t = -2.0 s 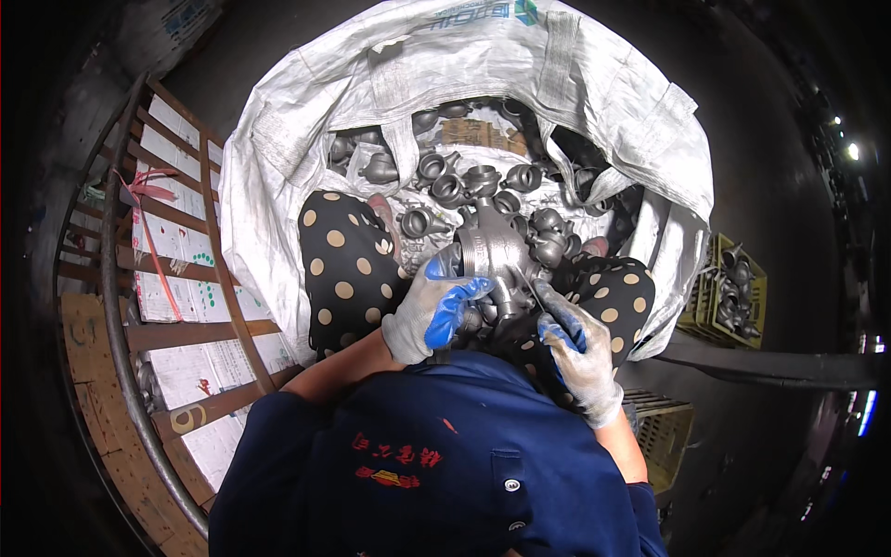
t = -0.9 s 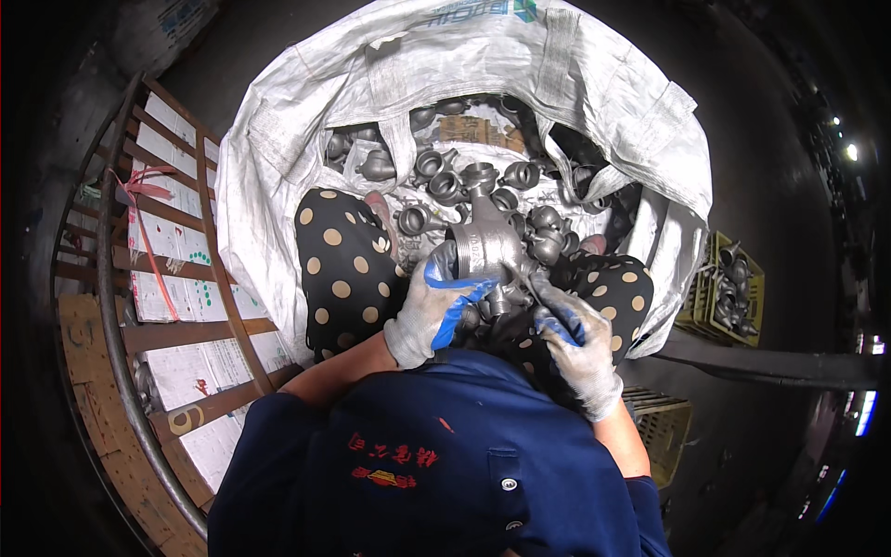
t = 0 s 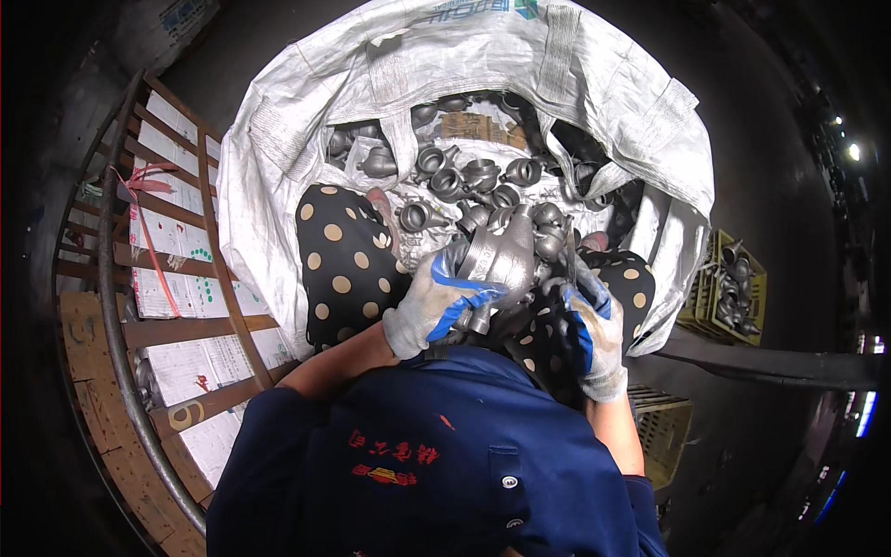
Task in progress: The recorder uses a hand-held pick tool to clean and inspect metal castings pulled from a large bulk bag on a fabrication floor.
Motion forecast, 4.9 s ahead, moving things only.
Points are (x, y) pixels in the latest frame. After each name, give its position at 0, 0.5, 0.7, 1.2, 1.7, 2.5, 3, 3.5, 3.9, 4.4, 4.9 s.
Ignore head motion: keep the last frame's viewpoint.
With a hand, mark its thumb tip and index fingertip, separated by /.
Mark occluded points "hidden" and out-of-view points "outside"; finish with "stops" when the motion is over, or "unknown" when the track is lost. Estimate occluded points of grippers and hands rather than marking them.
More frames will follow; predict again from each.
grey metal valve casting: (501, 262) (515, 286) (522, 286) (519, 286) (523, 278) (528, 275) (532, 275) (524, 273) (530, 261) (518, 262) (509, 295)
flat pointed metal pick tool: (571, 259) (572, 232) (576, 234) (588, 250) (604, 249) (608, 248) (607, 253) (609, 248) (611, 256) (606, 257) (595, 236)
left hand: (470, 292)/(497, 277) (495, 320)/(501, 263) (495, 303)/(503, 276) (487, 283)/(504, 258) (493, 282)/(502, 255) (501, 291)/(510, 243) (492, 294)/(504, 245) (494, 295)/(513, 258) (475, 266)/(488, 248) (476, 285)/(483, 258) (487, 278)/(509, 260)
right hand: (565, 291)/(570, 260) (563, 250)/(550, 240) (568, 251)/(553, 239) (573, 265)/(563, 254) (580, 266)/(573, 252) (582, 264)/(575, 251) (590, 263)/(579, 252) (583, 263)/(573, 248) (589, 260)/(579, 249) (574, 260)/(569, 255) (561, 259)/(553, 253)

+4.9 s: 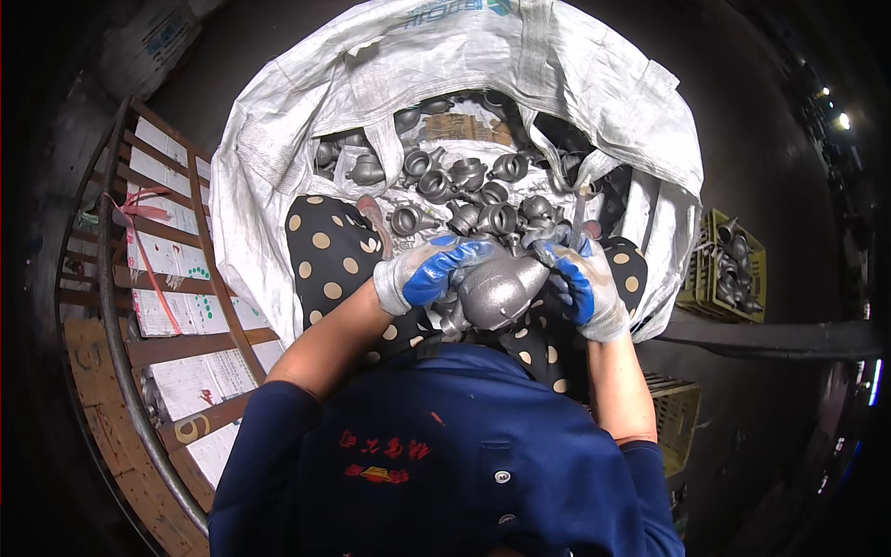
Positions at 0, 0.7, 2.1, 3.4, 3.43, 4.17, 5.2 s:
grey metal valve casting: (497, 288) (486, 262) (479, 256) (483, 248) (483, 249) (486, 249) (501, 275)
flat pointed metal pick tool: (578, 223) (533, 271) (514, 281) (485, 303) (485, 305) (498, 306) (561, 213)
left hand: (474, 273)/(496, 254) (449, 242)/(476, 239) (442, 248)/(460, 240) (472, 298)/(459, 240) (472, 296)/(459, 241) (461, 279)/(458, 238) (474, 301)/(487, 284)
right hand: (546, 249)/(538, 243) (544, 302)/(540, 258) (542, 311)/(531, 279) (504, 313)/(496, 265) (505, 315)/(494, 269) (512, 320)/(508, 303) (539, 226)/(531, 236)

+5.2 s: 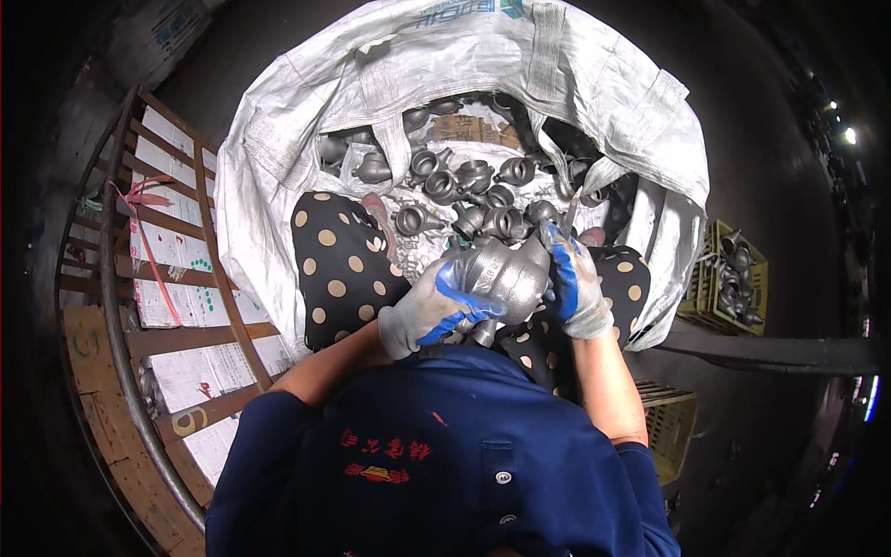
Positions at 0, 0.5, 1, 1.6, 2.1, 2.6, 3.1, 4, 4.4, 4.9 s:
grey metal valve casting: (507, 280) (502, 281) (491, 260) (483, 237) (482, 228) (487, 233) (484, 231) (481, 233) (483, 233) (480, 252)
flat pointed metal pick tool: (569, 220) (572, 245) (598, 260) (517, 280) (514, 292) (501, 276) (510, 277) (517, 276) (515, 281) (518, 284)
left hand: (479, 305)/(492, 288) (493, 316)/(505, 283) (468, 313)/(481, 286) (447, 275)/(462, 260) (465, 295)/(478, 261) (466, 296)/(481, 273) (464, 288)/(473, 256) (462, 298)/(476, 266) (462, 303)/(477, 271) (461, 284)/(477, 253)
right hand: (547, 233)/(538, 242) (543, 261)/(535, 239) (562, 273)/(554, 246) (539, 315)/(535, 283) (526, 317)/(512, 276) (531, 298)/(511, 280) (525, 311)/(521, 274) (533, 310)/(521, 274) (536, 311)/(520, 277) (537, 325)/(535, 289)

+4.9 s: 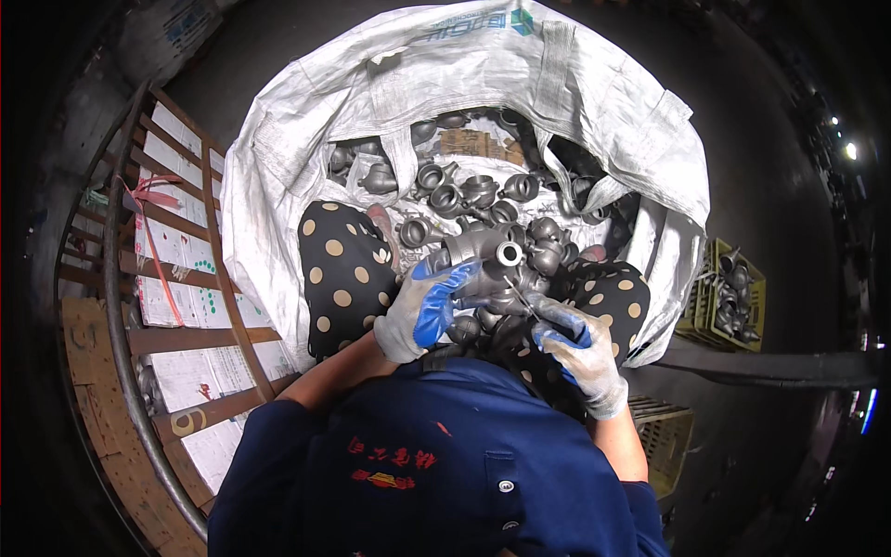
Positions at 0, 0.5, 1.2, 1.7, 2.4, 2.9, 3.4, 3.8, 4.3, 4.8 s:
grey metal valve casting: (486, 266) (493, 271) (498, 277) (426, 245) hidden hidden hidden hidden hidden hidden
flat pointed metal pick tool: (522, 298) (560, 280) (550, 265) hidden hidden hidden hidden hidden hidden hidden
left hand: (467, 297)/(483, 268) (464, 312)/(483, 288) (485, 323)/(502, 300) (405, 255)/(413, 230) (69, 265)/(61, 258) (239, 131)/(243, 117) (424, 237)/(432, 237) (413, 245)/(416, 245) (417, 250)/(419, 249) (422, 253)/(424, 254)
right hand: (539, 339)/(538, 304) (549, 313)/(564, 269) (512, 286)/(548, 228) (539, 296)/(535, 267) (534, 292)/(531, 268) (622, 359)/(633, 340) (585, 459)/(592, 451) (591, 457)/(598, 449) stops

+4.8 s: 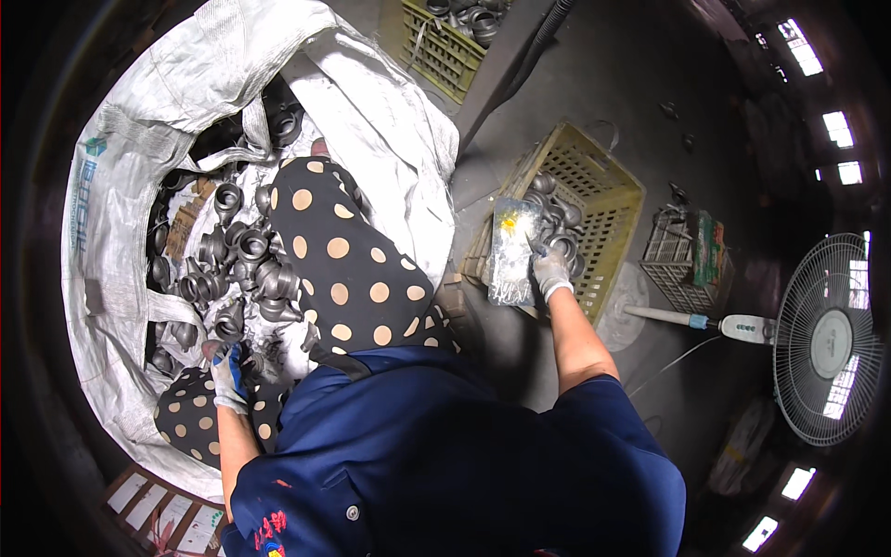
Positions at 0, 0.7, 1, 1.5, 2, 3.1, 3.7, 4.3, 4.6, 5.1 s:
flat pointed metal pick tool: hidden (477, 169) (307, 189) (299, 192) (233, 210) (217, 348) (216, 349) (218, 345) (221, 347) (214, 334)
grey metal valve casting: hidden hidden (306, 282) (329, 282) (214, 296) (184, 336) (177, 348) (179, 352) (183, 349) (192, 353)
left hand: (236, 344)/(238, 340) (247, 307)/(250, 306) (307, 293)/(294, 288) (320, 290)/(315, 287) (227, 339)/(222, 315) (225, 381)/(213, 357) (217, 383)/(194, 361) (215, 386)/(194, 363) (213, 384)/(195, 353) (194, 389)/(188, 355)
right hand: (537, 254)/(534, 243) (488, 203)/(474, 173) (312, 216)/(312, 188) (310, 215)/(306, 194) (241, 256)/(231, 208) (246, 351)/(200, 344) (242, 351)/(201, 347) (240, 348)/(211, 338) (241, 354)/(213, 343) (245, 350)/(226, 329)

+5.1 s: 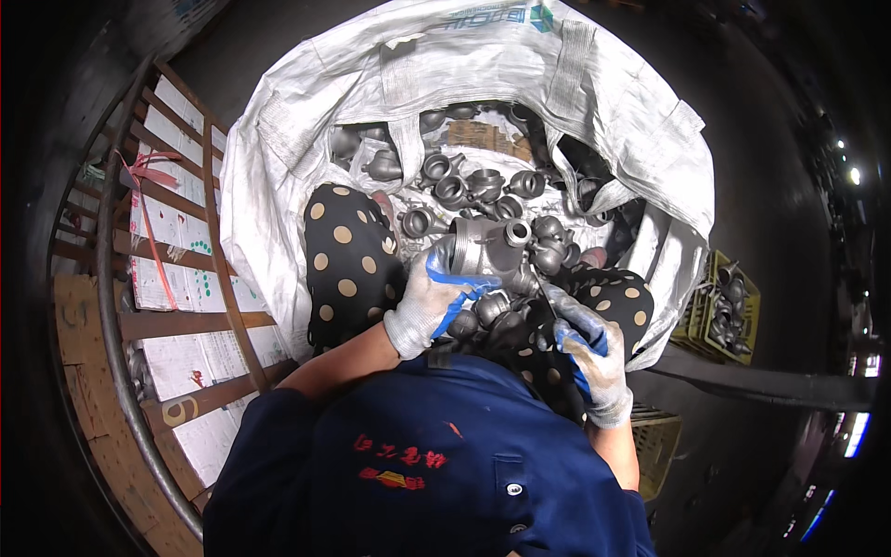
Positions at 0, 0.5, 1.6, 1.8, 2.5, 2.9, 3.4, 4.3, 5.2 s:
flat pointed metal pick tool: (544, 290) (570, 295) (542, 281) (538, 279) (553, 279) (551, 239) (560, 248) (548, 281) hidden
grey metal valve casting: (490, 251) (486, 255) (493, 261) (494, 262) (498, 261) (506, 285) (508, 285) (510, 281) (529, 277)
left hand: (460, 264)/(469, 235) (467, 276)/(474, 252) (470, 278)/(491, 258) (468, 282)/(489, 261) (472, 300)/(486, 270) (477, 320)/(489, 291) (494, 331)/(499, 293) (492, 316)/(507, 278) (503, 310)/(513, 284)
right hand: (557, 334)/(551, 301) (567, 329)/(561, 295) (548, 320)/(549, 282) (551, 318)/(549, 276) (547, 306)/(562, 263) (526, 286)/(549, 225) (537, 295)/(556, 232) (536, 301)/(526, 287) (562, 279)/(538, 268)

